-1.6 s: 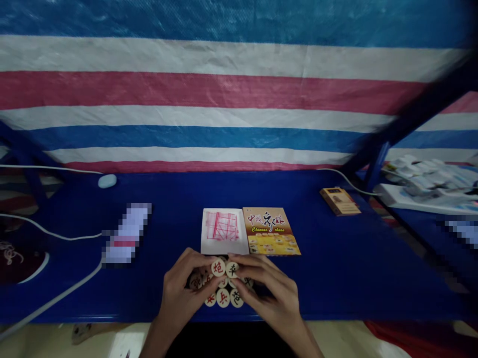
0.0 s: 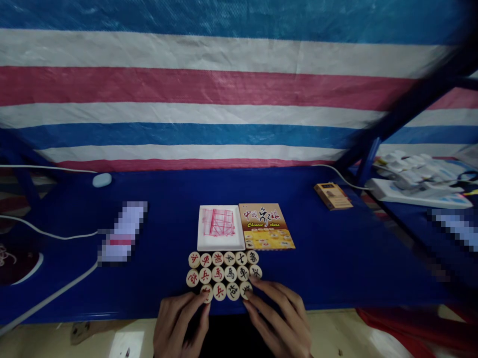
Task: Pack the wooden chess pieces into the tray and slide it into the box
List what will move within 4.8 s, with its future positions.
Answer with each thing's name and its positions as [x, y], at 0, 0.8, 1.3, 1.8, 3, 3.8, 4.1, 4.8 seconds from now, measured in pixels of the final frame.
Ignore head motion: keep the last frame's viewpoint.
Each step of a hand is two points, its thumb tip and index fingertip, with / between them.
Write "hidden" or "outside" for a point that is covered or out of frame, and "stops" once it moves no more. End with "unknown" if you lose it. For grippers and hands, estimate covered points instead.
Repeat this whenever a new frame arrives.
folded white chessboard sheet with red lines: [219, 222] [219, 222] [219, 222] [219, 222] [221, 211] [224, 217] stops
left hand: [199, 300]/[207, 293] [202, 202]/[207, 203] [203, 204]/[207, 200] [204, 207]/[205, 208] [209, 212]/[204, 222] [209, 217]/[203, 228] [205, 213]/[199, 225] [206, 211]/[200, 225]
right hand: [257, 304]/[249, 297] [234, 210]/[230, 210] [232, 212]/[229, 210] [230, 217]/[229, 215] [236, 208]/[241, 217] [237, 216]/[242, 219] stops

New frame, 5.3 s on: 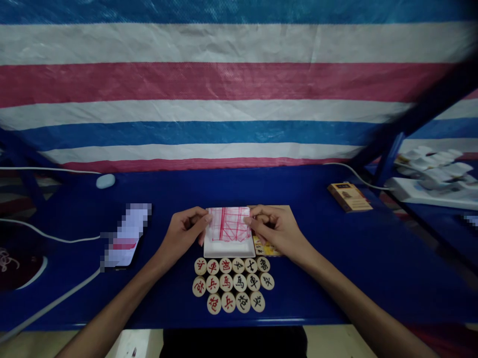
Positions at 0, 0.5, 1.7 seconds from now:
folded white chessboard sheet with red lines: [229, 224] [231, 213] [229, 226]
left hand: [213, 216]/[213, 224] [209, 213]/[208, 198] [207, 213]/[215, 215]

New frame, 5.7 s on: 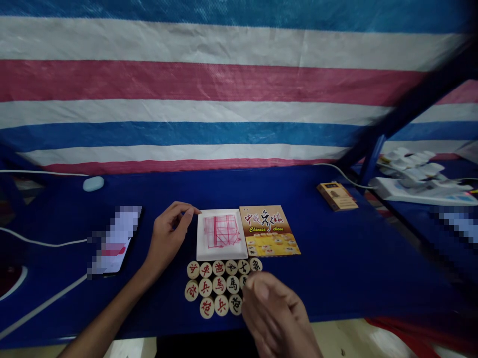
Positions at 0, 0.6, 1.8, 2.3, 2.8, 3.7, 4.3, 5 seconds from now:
left hand: [193, 211]/[198, 215] [193, 210]/[199, 214] [191, 210]/[198, 214] [187, 210]/[194, 213] [168, 245]/[174, 244] [163, 252]/[168, 248] stops
right hand: [256, 280]/[245, 285] [265, 278]/[268, 295] [294, 263]/[293, 256] [291, 258]/[285, 253] [328, 271]/[323, 251] [314, 287]/[309, 262] [325, 258]/[314, 266] [284, 268]/[281, 299]

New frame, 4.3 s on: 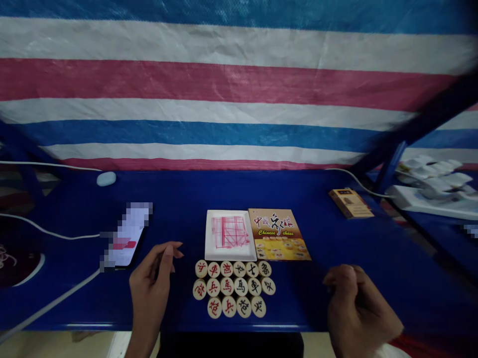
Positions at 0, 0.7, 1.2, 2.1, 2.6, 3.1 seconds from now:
left hand: [171, 249]/[176, 245] [172, 248]/[176, 245] [171, 253]/[179, 266] [190, 298]/[192, 288] [193, 299]/[196, 289] [194, 294]/[195, 286]
right hand: [340, 267]/[327, 274] [297, 274]/[292, 306] [296, 270]/[294, 283] [281, 300]/[280, 289] [280, 300]/[280, 292] [273, 299]/[274, 290]

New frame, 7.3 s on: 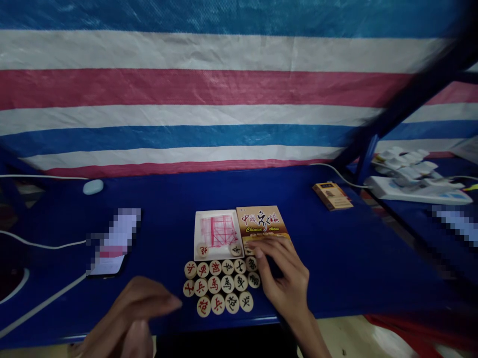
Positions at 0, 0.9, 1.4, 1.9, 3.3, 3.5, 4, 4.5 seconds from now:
round wooden chess piece, red cannon: [203, 306] [203, 306] [203, 306] [203, 306] [212, 244] [214, 248] stops
round wooden chess piece, black soldier: [246, 301] [246, 301] [246, 301] [246, 301] [226, 244] [225, 244] [224, 248] [225, 249]
right hand: [260, 254]/[251, 246] [267, 286]/[263, 272] [260, 281]/[256, 267] [264, 306]/[259, 291] [231, 253]/[229, 250] [231, 252]/[229, 249] [237, 252]/[226, 240] [262, 262]/[257, 249]

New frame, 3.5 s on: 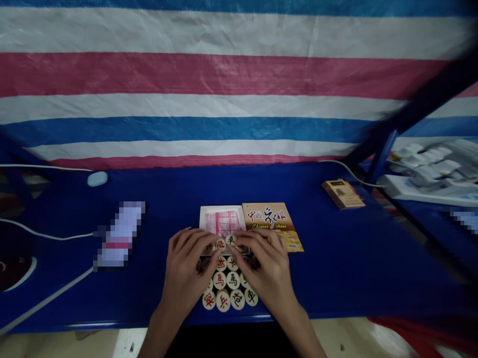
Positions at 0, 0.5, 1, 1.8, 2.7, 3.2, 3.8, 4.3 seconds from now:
round wooden chess piece, red soldier: [196, 264] [196, 264] [196, 264] [192, 263] [218, 252] [221, 224] hidden hidden
round wooden chess piece, black elephant: [258, 261] [258, 261] [258, 261] [261, 262] [231, 253] [239, 234] [234, 235] hidden
left hand: [215, 248]/[220, 240] [207, 249]/[218, 240] [190, 264]/[198, 256] [189, 271]/[189, 259] [212, 259]/[212, 252] [204, 238]/[209, 228] [221, 228]/[226, 226] [210, 227]/[221, 220]
right hand: [237, 249]/[236, 246] [244, 249]/[233, 236] [269, 260]/[265, 246] [266, 271]/[267, 265] [240, 262]/[238, 259] [248, 242]/[243, 235] [245, 245]/[236, 233] [239, 237]/[234, 235]

